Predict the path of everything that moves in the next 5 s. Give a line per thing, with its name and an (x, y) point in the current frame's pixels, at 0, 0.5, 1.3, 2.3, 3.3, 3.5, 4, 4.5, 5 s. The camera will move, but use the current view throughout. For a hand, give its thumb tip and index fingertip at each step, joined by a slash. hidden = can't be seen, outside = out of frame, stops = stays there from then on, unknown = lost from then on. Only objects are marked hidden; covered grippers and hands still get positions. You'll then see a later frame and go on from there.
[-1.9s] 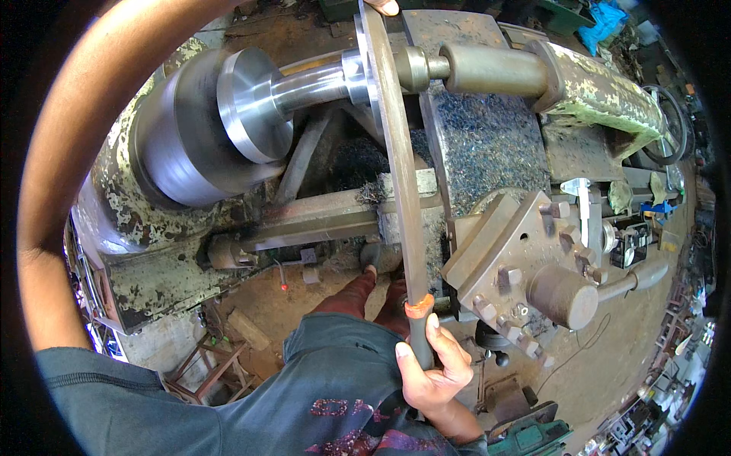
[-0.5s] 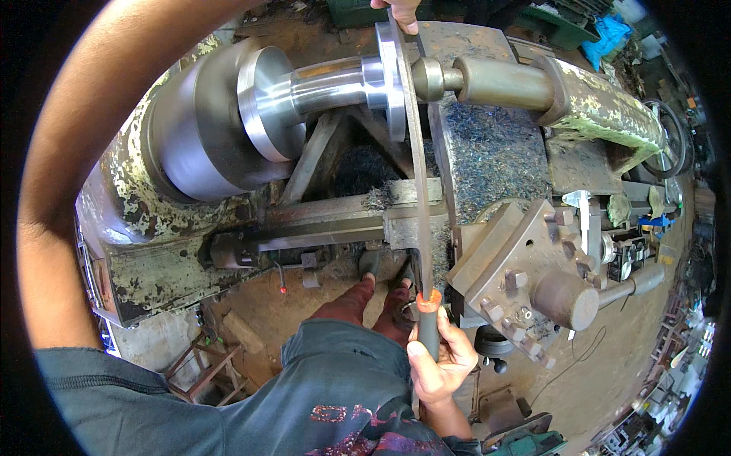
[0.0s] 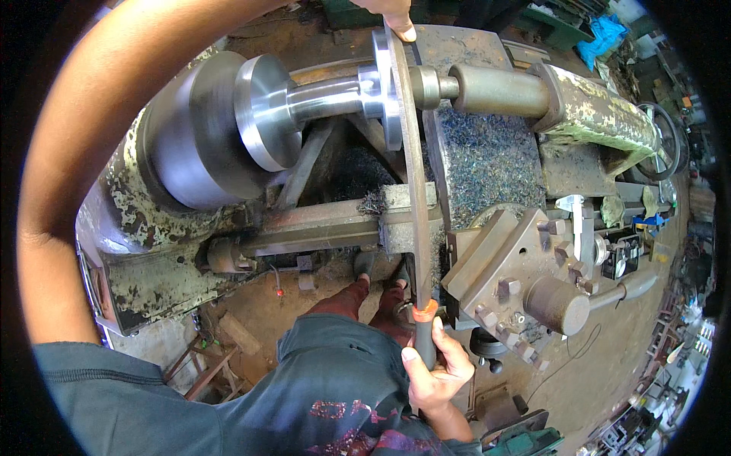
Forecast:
long metal file with orange and black handle: (417, 194) (418, 189) (424, 205) (417, 192) (409, 205) (446, 206) (419, 201) (422, 198) (420, 190)
left hand: (403, 34)/(370, 4) (401, 25)/outside (412, 22)/outside (398, 27)/(361, 1) (404, 13)/outside (439, 6)/outside (398, 29)/outside (399, 25)/outside (402, 19)/outside
right hand: (402, 353)/(431, 322) (407, 342)/(435, 313) (407, 348)/(435, 315) (404, 348)/(433, 315) (399, 339)/(424, 319) (412, 354)/(445, 331) (406, 341)/(431, 318) (410, 344)/(436, 321) (403, 341)/(434, 310)

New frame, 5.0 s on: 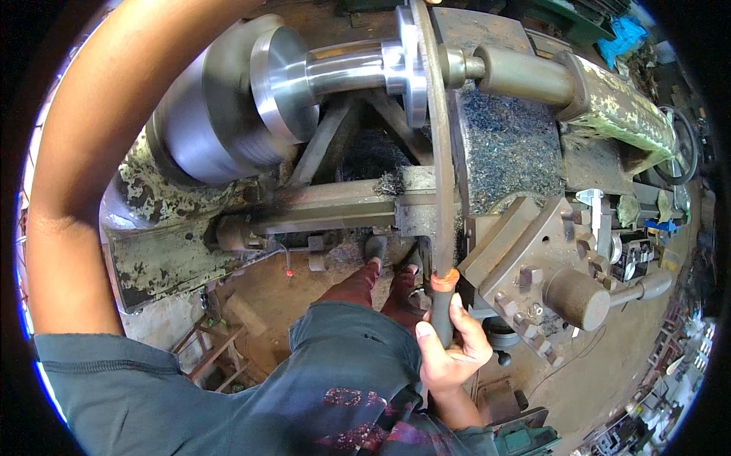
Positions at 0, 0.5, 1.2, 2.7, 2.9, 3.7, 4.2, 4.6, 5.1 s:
long metal file with orange and black handle: (443, 169) (462, 171) (446, 163) (445, 179) (442, 173) stops
left hand: outside outside (430, 6)/outside (425, 7)/outside (434, 8)/outside outside (424, 6)/outside (431, 13)/outside (432, 3)/outside
right hand: (416, 327)/(451, 296) (423, 339)/(456, 322) (419, 338)/(450, 322) (417, 340)/(436, 331) (415, 343)/(434, 333) (413, 329)/(446, 295) (410, 337)/(442, 304) (408, 344)/(442, 313) (409, 342)/(441, 314)

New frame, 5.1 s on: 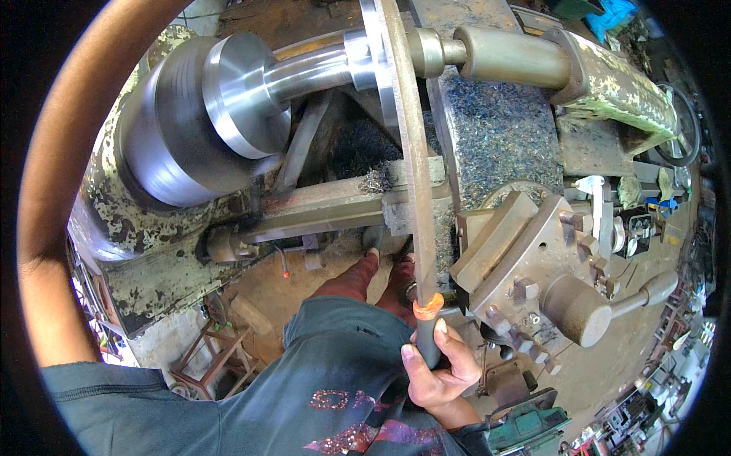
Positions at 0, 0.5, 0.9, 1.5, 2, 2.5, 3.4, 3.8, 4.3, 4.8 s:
long metal file with orange and black handle: (418, 177) (414, 171) (437, 175) (420, 180) (423, 173) (417, 173) (416, 184) (400, 181) (401, 187) (427, 209)
right hand: (403, 350)/(434, 323) (403, 330)/(424, 317) (412, 345)/(451, 312) (407, 348)/(441, 316) (403, 352)/(440, 321) (398, 343)/(426, 321) (412, 348)/(443, 316) (409, 349)/(441, 323) (413, 346)/(440, 329) (424, 339)/(453, 321)

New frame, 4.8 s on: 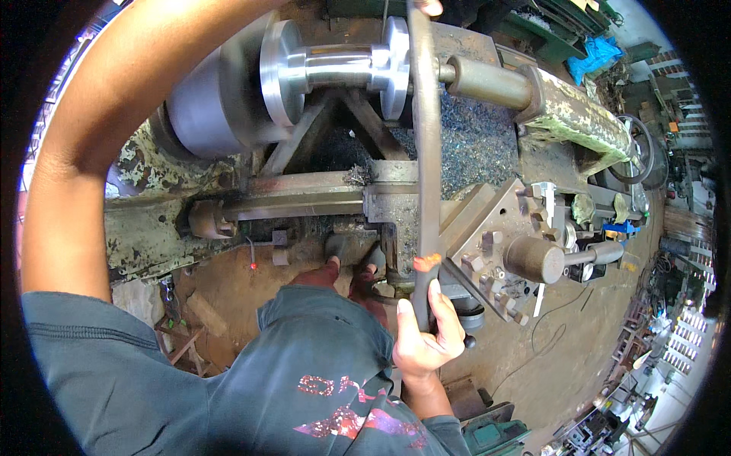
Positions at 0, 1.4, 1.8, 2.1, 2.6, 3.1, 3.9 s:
long metal file with orange and black handle: (429, 154) (419, 157) (418, 149) (493, 198) (624, 127) (620, 112) (588, 113)
right hand: (401, 303)/(429, 283) (395, 310)/(424, 286) (393, 297)/(418, 273) (407, 355)/(457, 316) (615, 233)/(638, 212) (612, 164)/(628, 154) (602, 206)/(620, 192)

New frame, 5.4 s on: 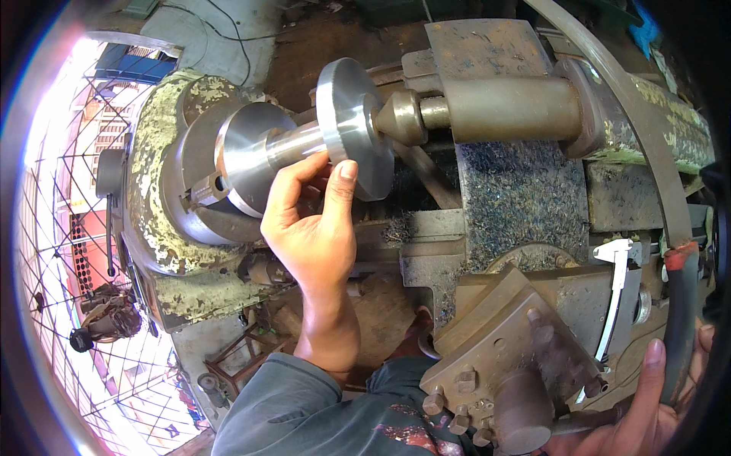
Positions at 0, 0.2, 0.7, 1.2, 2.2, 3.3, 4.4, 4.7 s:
long metal file with orange and black handle: (651, 142) (647, 135) (651, 128) (659, 117) hidden (410, 256) (405, 224) (413, 255)
left hand: (351, 163)/(328, 151) (359, 162)/(335, 153) (372, 166)/(343, 147) (402, 260)/(383, 245) (378, 315)/(370, 302) (393, 80)/(397, 34) (385, 35)/outside (395, 76)/(380, 20)
right hand: (655, 329)/(711, 309) (658, 333)/(700, 329) (670, 317)/(705, 302) (676, 285)/(709, 277) unknown

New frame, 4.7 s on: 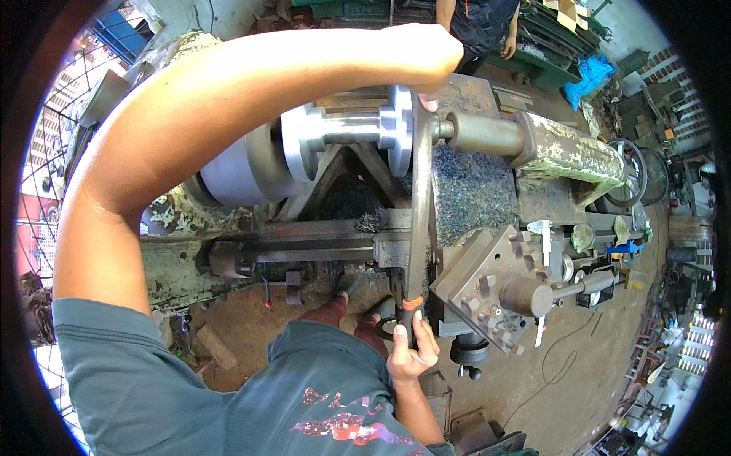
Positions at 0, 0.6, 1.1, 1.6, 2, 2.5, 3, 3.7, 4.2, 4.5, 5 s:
long metal file with orange and black handle: (420, 219) (420, 205) (420, 195) (415, 226) (416, 216) (419, 207) (417, 224) (419, 204) (419, 214) (415, 218) (419, 211)
left hand: (430, 101)/(430, 64) (418, 83)/(404, 62) (426, 72)/(416, 54) (418, 108)/(413, 74) (415, 99)/(409, 70) (415, 84)/(410, 54) (412, 97)/(408, 65) (423, 84)/(419, 61) (419, 81)/(416, 60) stops
right hand: (397, 327)/(414, 312) (397, 322)/(413, 305) (403, 306)/(421, 289) (396, 336)/(412, 321) (398, 334)/(415, 317) (402, 323)/(420, 307) (396, 338)/(415, 323) (402, 329)/(417, 310) (399, 334)/(418, 318) (392, 338)/(411, 323) (399, 332)/(419, 313)

